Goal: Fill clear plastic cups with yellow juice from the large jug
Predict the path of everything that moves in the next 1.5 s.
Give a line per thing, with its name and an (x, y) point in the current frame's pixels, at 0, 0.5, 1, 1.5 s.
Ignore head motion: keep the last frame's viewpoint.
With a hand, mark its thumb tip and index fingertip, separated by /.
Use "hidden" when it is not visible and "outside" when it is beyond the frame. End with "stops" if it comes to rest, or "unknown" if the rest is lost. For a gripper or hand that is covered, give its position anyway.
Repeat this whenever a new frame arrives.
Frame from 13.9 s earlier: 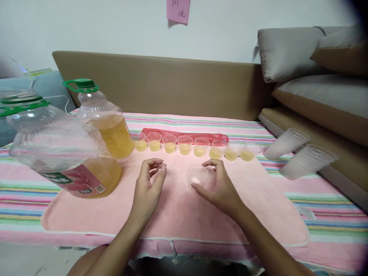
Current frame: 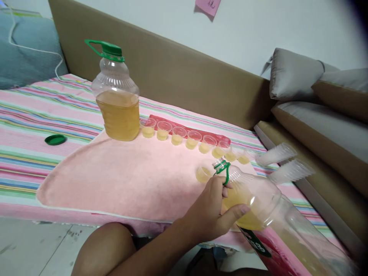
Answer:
large juice jug with pink label: (276, 222) (290, 228) (201, 202) hidden
left hand: (250, 212)/(232, 193) (263, 204)/(245, 198) unknown

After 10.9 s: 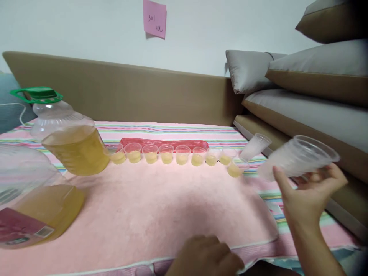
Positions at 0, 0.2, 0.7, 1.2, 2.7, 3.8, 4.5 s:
stack of clear plastic cups: (298, 159) (238, 161) (191, 181) (183, 186) (192, 184) hidden (275, 165)
clear plastic cup: hidden hidden hidden hidden (142, 163) (173, 190) (176, 191)
left hand: outside/(234, 259) (201, 214)/(195, 200) (183, 199)/(163, 170) (184, 198)/(160, 171) (129, 173)/(101, 167) (174, 196)/(164, 171) (177, 198)/(168, 174)
right hand: (268, 170)/(317, 161) (225, 178)/(261, 156) (194, 193)/(202, 175) (190, 197)/(194, 182) (194, 193)/(198, 178) unknown

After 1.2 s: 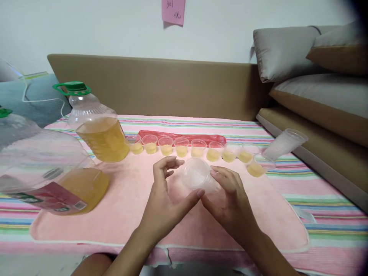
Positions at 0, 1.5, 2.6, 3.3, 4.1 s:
stack of clear plastic cups: (200, 178) (209, 177) hidden (310, 165) (310, 167)
clear plastic cup: hidden (159, 151) (189, 181) (191, 182) (191, 184)
left hand: (200, 189)/(176, 160) (148, 159)/(122, 152) (189, 187)/(180, 162) (192, 189)/(184, 165) (192, 191)/(186, 166)

